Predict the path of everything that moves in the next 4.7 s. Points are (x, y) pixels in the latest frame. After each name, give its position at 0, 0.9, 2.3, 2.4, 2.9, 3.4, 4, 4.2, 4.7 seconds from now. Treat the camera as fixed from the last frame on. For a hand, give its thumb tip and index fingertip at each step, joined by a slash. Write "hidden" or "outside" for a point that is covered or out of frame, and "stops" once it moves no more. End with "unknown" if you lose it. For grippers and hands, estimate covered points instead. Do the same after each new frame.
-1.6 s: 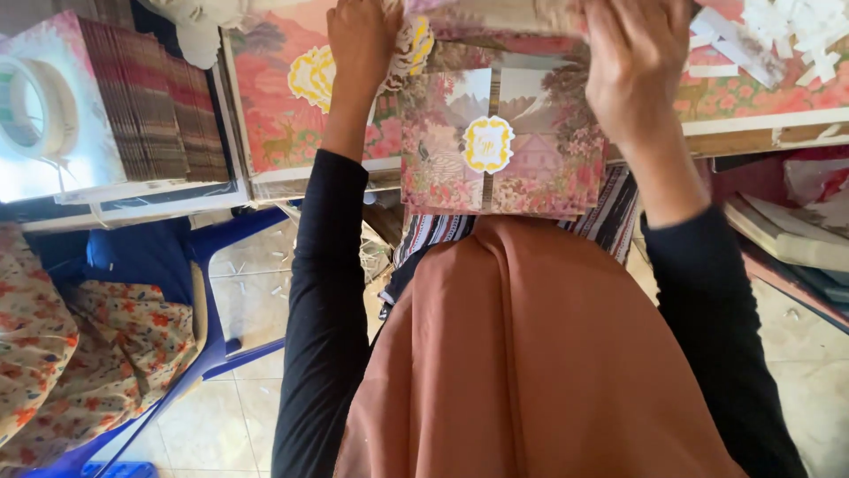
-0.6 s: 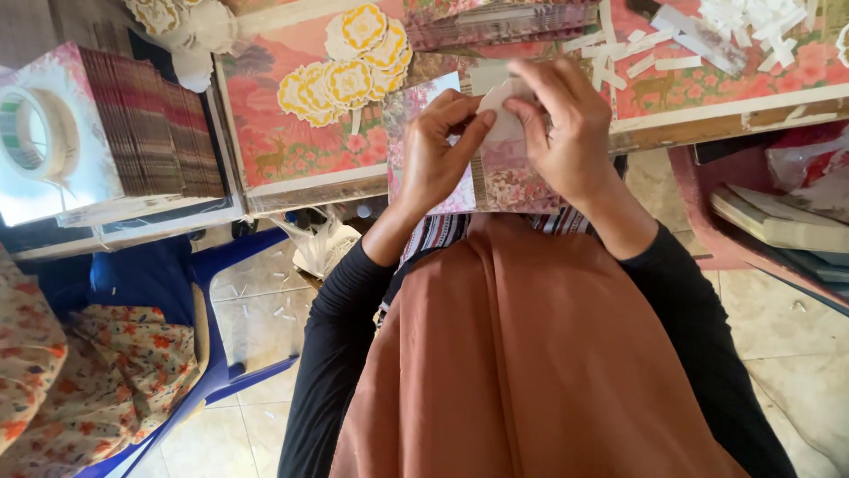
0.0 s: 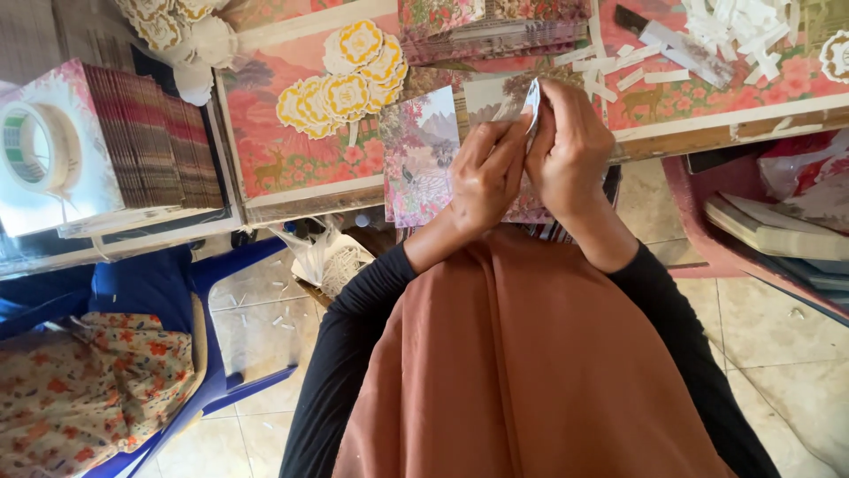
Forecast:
pink floral gatefold card: (494, 13) hidden (475, 19) (485, 9) (473, 143) (477, 149) stops
gold and white monogram label: (532, 109) (473, 136) (471, 150) (471, 150) hidden hidden hidden hidden hidden
gold and white monogram label: hidden hidden hidden hidden (390, 46) (422, 68) (510, 127) (513, 122) (519, 126)
left hand: (519, 136)/(528, 114) (432, 145)/(434, 140) (407, 72)/(382, 66) (382, 44)/(352, 33) (402, 34)/(350, 32) (394, 69)/(406, 76) (506, 157)/(514, 141) (502, 139)/(507, 115) (515, 142)/(522, 130)
right hand: (551, 97)/(543, 87) (487, 132)/(496, 117) (531, 47)/outside (519, 28)/outside (498, 193)/(499, 171) (492, 127)/(497, 103) (517, 108)/(511, 107) (528, 114)/(527, 92) (524, 114)/(527, 109)

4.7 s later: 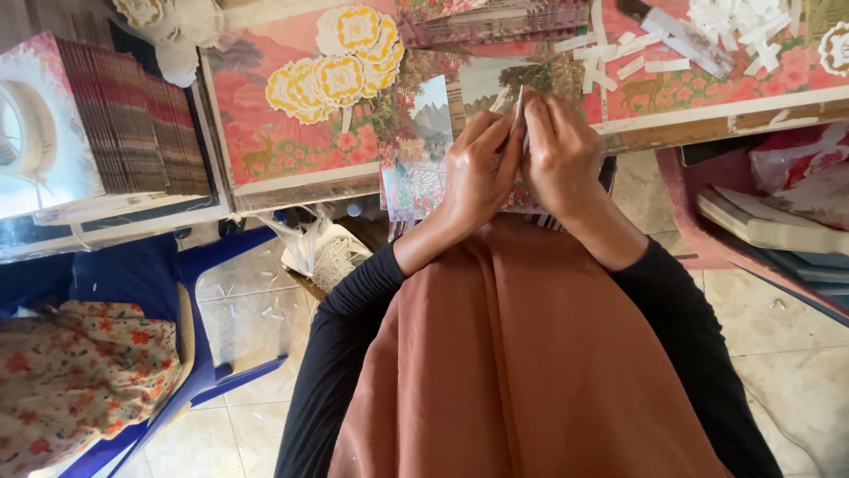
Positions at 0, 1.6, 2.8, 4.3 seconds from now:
pink floral gatefold card: (488, 7) hidden hidden (467, 137)
gold and white monogram label: (519, 113) (476, 149) (491, 126) hidden
left hand: (516, 128)/(524, 115) (455, 145)/(440, 156) (358, 84)/(334, 73) (493, 116)/(492, 116)
right hand: (525, 99)/(529, 94) (476, 146)/(489, 129) unknown

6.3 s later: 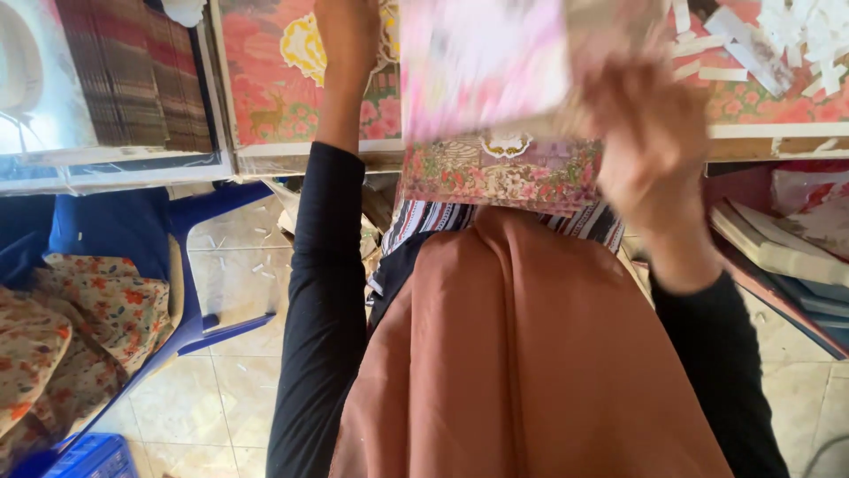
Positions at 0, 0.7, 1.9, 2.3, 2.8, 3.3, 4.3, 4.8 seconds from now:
pink floral gatefold card: (531, 60) (511, 133) (511, 133) (511, 133) (511, 133) (511, 133) hidden hidden
pink floral gatefold card: hidden outside hidden hidden hidden outside (507, 129) (507, 129)
gold and white monogram label: hidden (529, 94) (539, 112) (513, 131) (509, 132) (507, 123) hidden hidden
gold and white monogram label: hidden hidden hidden hidden hidden hidden outside (541, 94)
left hand: outside (533, 124)/(520, 147) (481, 118)/(476, 111) (494, 130)/(482, 134) (497, 129)/(472, 142) outside (459, 21)/(452, 25) (534, 117)/(535, 106)
right hand: (614, 97)/(592, 79) (545, 85)/(557, 69) (556, 116)/(555, 124) (525, 125)/(532, 109) (518, 128)/(523, 112) (570, 30)/outside (556, 127)/(579, 87) (552, 99)/(566, 77)

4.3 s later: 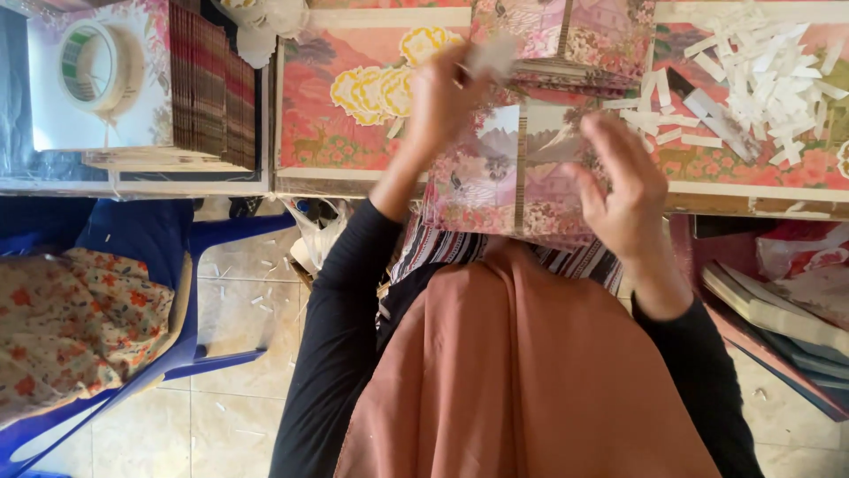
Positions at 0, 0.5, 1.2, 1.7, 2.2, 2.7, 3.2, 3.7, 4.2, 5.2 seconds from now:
gold and white monogram label: (492, 57) (552, 131) (578, 135) (581, 140) (585, 137) (582, 139) (595, 140) (587, 137) (591, 137) (522, 164)
left hand: (487, 74)/(481, 76) (547, 150)/(548, 141) (567, 156)/(572, 152) (572, 159)/(575, 161) (577, 159)/(582, 156) (576, 156)/(574, 165) (574, 153)/(558, 175) (568, 162)/(574, 157) (561, 142)/(543, 167) (502, 163)/(491, 174)
right hand: (566, 159)/(587, 125) (563, 137)/(575, 120) (590, 139)/(587, 135) (590, 130)/(593, 122) (591, 135)/(592, 127) (589, 135)/(587, 129) (610, 132)/(603, 132) (583, 142)/(584, 141) (642, 118)/(633, 122) (535, 166)/(539, 148)

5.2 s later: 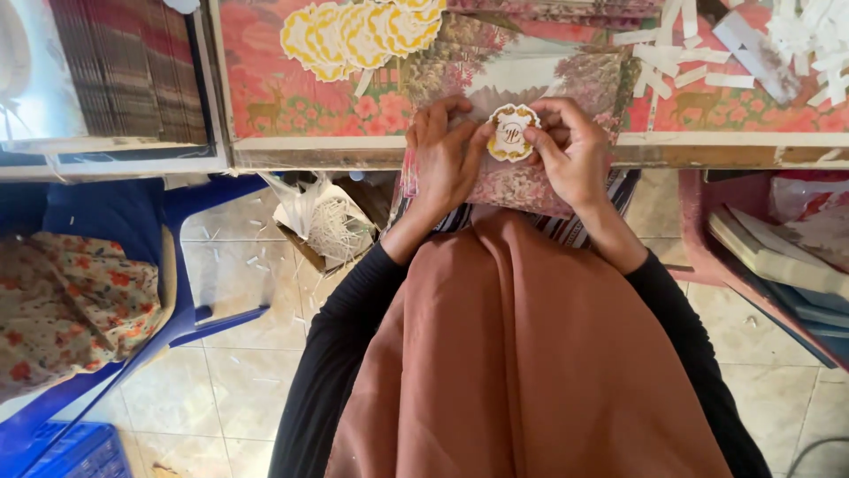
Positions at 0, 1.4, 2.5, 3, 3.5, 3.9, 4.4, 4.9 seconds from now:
pink floral gatefold card: hidden outside (517, 135) stops
gold and white monogram label: hidden hidden (554, 85) (567, 87) (560, 111) (522, 132) (512, 140) (510, 138)
left hand: (489, 127)/(478, 138) (405, 2)/outside (557, 115)/(552, 128) (557, 106)/(538, 128) (521, 117)/(504, 83) (508, 134)/(490, 134) (502, 139)/(476, 147) (435, 8)/outside
right hand: (528, 127)/(534, 106) outside (573, 75)/(586, 56) (716, 63)/(685, 53) (574, 119)/(593, 116) (531, 129)/(547, 116) (519, 144)/(531, 125) unknown

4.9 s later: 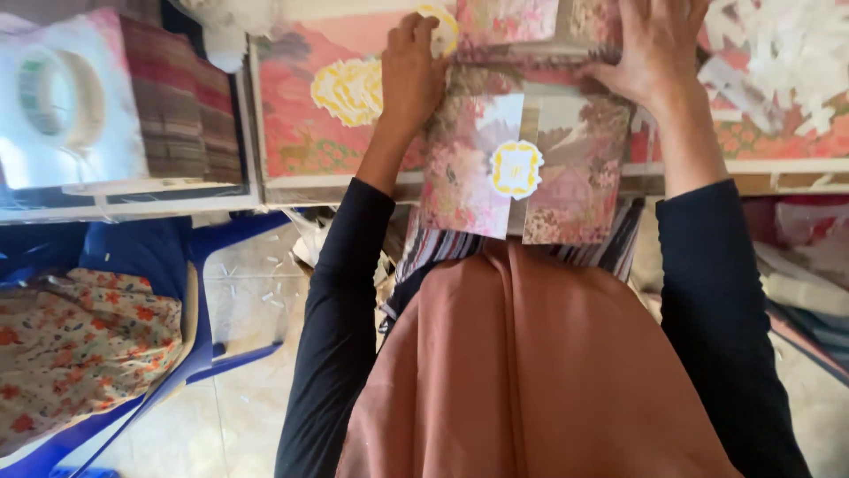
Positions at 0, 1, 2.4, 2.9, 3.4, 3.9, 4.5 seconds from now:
pink floral gatefold card: hidden (553, 33) (553, 33) (553, 33) (553, 33) (553, 33) outside
gold and white monogram label: hidden (418, 4) (542, 107) (556, 135) (527, 158) stops
left hand: (444, 59)/(435, 30) (416, 25)/(414, 50) (536, 127)/(537, 139) (515, 150)/(511, 134) (516, 158)/(499, 169) (513, 155)/(481, 164) (423, 45)/(394, 39)

